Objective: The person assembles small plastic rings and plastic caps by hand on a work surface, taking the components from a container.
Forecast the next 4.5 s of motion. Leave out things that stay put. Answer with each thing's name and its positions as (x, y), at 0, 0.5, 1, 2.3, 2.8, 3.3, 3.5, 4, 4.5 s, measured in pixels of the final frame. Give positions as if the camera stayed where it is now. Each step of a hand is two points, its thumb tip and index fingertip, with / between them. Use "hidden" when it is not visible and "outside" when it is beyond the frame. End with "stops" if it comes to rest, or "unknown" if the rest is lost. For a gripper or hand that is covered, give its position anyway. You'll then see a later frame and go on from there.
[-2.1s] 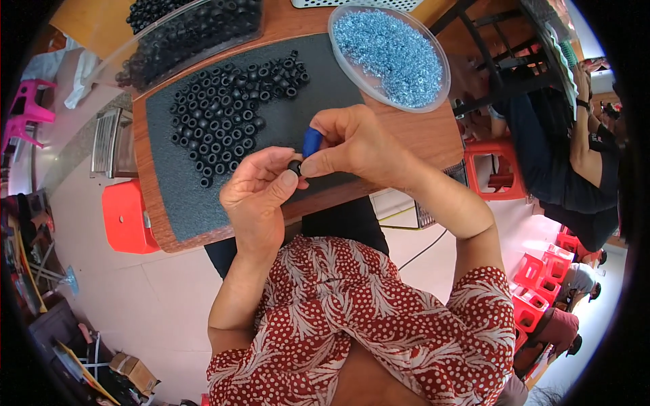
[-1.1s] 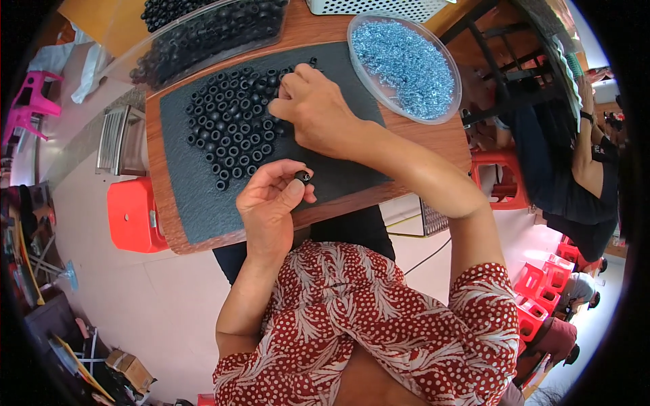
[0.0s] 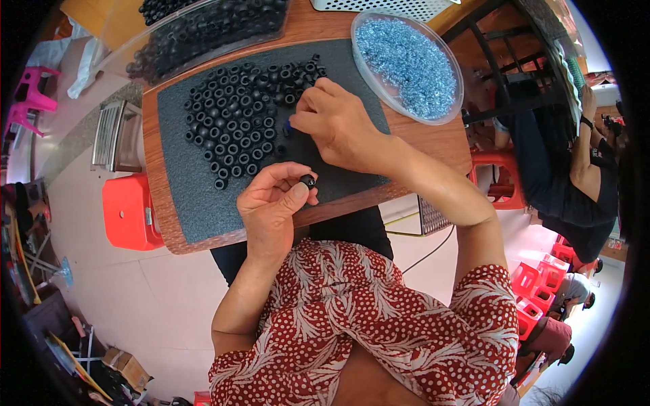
black plastic ring: (308, 182) (299, 164) (295, 160) (311, 160) (311, 159) (312, 159) (312, 160) (308, 156) hidden
left hand: (305, 185)/(303, 168) (296, 167)/(294, 151) (293, 163)/(292, 149) (311, 162)/(308, 145) (311, 162)/(309, 145) (311, 162)/(309, 145) (311, 162)/(309, 146) (309, 159)/(308, 144) (312, 159)/(318, 154)
right hand: (312, 136)/(305, 132) (297, 141)/(296, 128) (323, 139)/(327, 126) (326, 149)/(329, 152) (320, 148)/(324, 152) (319, 147)/(326, 152) (318, 150)/(326, 154) (329, 169)/(335, 158) (330, 180)/(337, 168)

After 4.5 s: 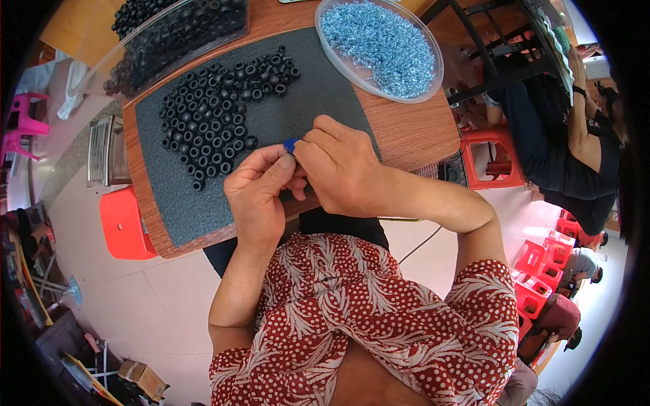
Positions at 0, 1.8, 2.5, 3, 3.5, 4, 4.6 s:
left hand: (286, 156)/(293, 150) (297, 174)/(314, 179) (264, 167)/(260, 159) (277, 122)/(288, 105) (274, 133)/(289, 118) (283, 147)/(294, 130) (286, 157)/(284, 143)
right hand: (307, 175)/(310, 163) (316, 193)/(333, 178) outside (363, 14)/(374, 13) (362, 63)/(366, 58) (357, 88)/(358, 82) (364, 63)/(375, 58)

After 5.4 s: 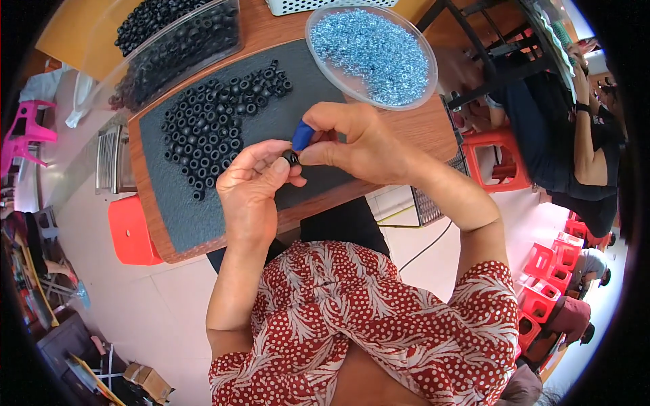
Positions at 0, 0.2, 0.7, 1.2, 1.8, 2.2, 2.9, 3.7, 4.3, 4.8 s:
black plastic ring: (289, 157) (289, 161) (281, 163) (292, 166) (284, 161) (284, 161) (284, 161) (266, 154) (256, 160) (266, 161)
small black plastic cap: hidden hidden hidden hidden hidden hidden hidden hidden (270, 166) (283, 163)
left hand: (285, 158)/(285, 143) (288, 163)/(286, 147) (281, 166)/(280, 147) (291, 167)/(292, 154) (280, 161)/(282, 149) unknown
right hand: (307, 159)/(306, 143) (304, 163)/(308, 151) (290, 159)/(305, 160) (290, 99)/(291, 89) (298, 66)/(288, 60) (298, 76)/(287, 69) (295, 100)/(290, 91) (285, 166)/(287, 152) (278, 179)/(279, 154) (293, 168)/(291, 155)

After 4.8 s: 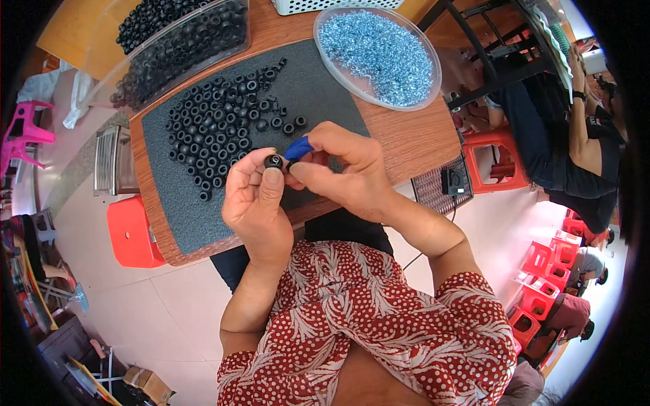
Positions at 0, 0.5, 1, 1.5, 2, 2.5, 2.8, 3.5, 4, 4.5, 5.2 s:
black plastic ring: (273, 162) (286, 166) (292, 168) (293, 168) (294, 166) (292, 167) (296, 169) (299, 167) (301, 166) hidden hidden
small black plastic cap: (290, 164) (293, 155) (298, 159) (298, 159) (298, 162) (296, 163) (299, 166) (302, 167) (305, 167) hidden hidden
left hand: (275, 167)/(270, 152) (283, 170)/(285, 154) (291, 171)/(291, 157) (291, 169)/(295, 157) (295, 169)/(296, 157) (295, 169)/(296, 157) (295, 170)/(298, 161) (297, 169)/(306, 165) (293, 168)/(299, 163) (295, 169)/(310, 168) (302, 179)/(320, 179)
right hand: (300, 169)/(299, 157) (303, 160)/(300, 150) (307, 158)/(307, 153) (306, 159)/(309, 154) (309, 167)/(306, 157) (309, 166)/(317, 156) (309, 168)/(314, 156) (318, 170)/(328, 164) (312, 185)/(316, 157) (312, 184)/(328, 172) (331, 190)/(337, 179)

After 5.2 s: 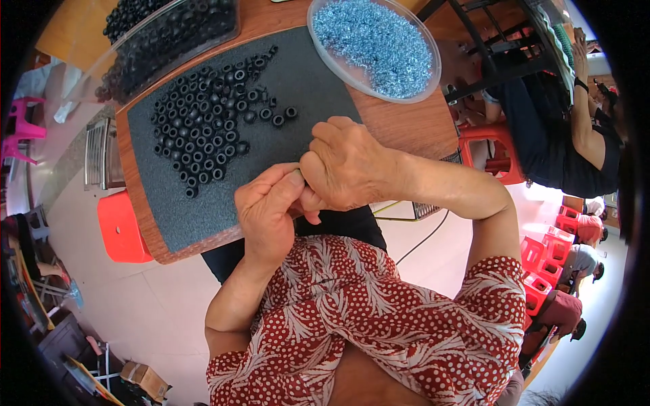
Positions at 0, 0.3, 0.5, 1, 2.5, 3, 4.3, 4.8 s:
black plastic ring: (290, 113) (290, 113) (290, 113) (290, 113) (290, 113) hidden (297, 173) (287, 167)
left hand: (295, 173)/(314, 172) (297, 171)/(306, 167) (291, 175)/(298, 168) (285, 170)/(297, 168) (290, 141)/(295, 121) (294, 129)/(300, 120) (294, 172)/(293, 162) (283, 163)/(285, 154)
right hand: (325, 184)/(332, 173) (311, 182)/(327, 172) (308, 182)/(319, 171) (304, 183)/(309, 167) outside (364, 73)/(369, 69) (351, 80)/(354, 75) (355, 70)/(363, 62)

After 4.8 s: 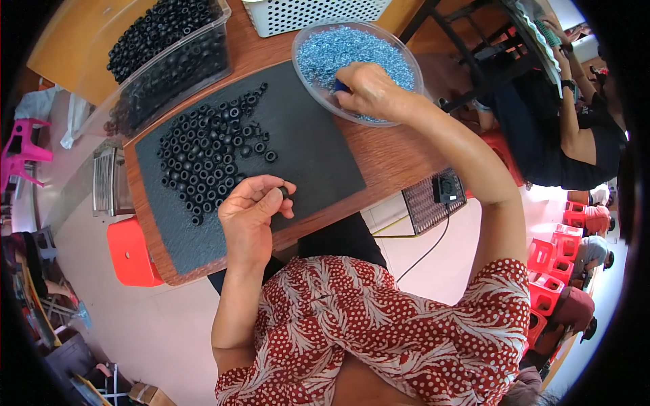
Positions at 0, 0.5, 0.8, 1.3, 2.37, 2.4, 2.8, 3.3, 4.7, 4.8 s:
black plastic ring: (282, 192) (284, 180) (278, 177) (272, 181) (274, 188) (276, 187) (278, 186) hidden (272, 193) (271, 193)
left hand: (279, 188)/(281, 180) (277, 180)/(279, 170) (268, 176)/(270, 162) (272, 187)/(268, 167) (275, 195)/(265, 164) (275, 195)/(267, 164) (276, 193)/(265, 163) (282, 197)/(278, 178) (269, 195)/(273, 182) (269, 195)/(273, 182)
right hand: (342, 96)/(350, 87) (328, 96)/(335, 95) (292, 163)/(289, 152) (293, 169)/(288, 160) (291, 189)/(296, 177) (290, 188)/(297, 179) (294, 186)/(295, 177) (304, 205)/(292, 192) (273, 133)/(273, 123) (278, 132)/(282, 120)

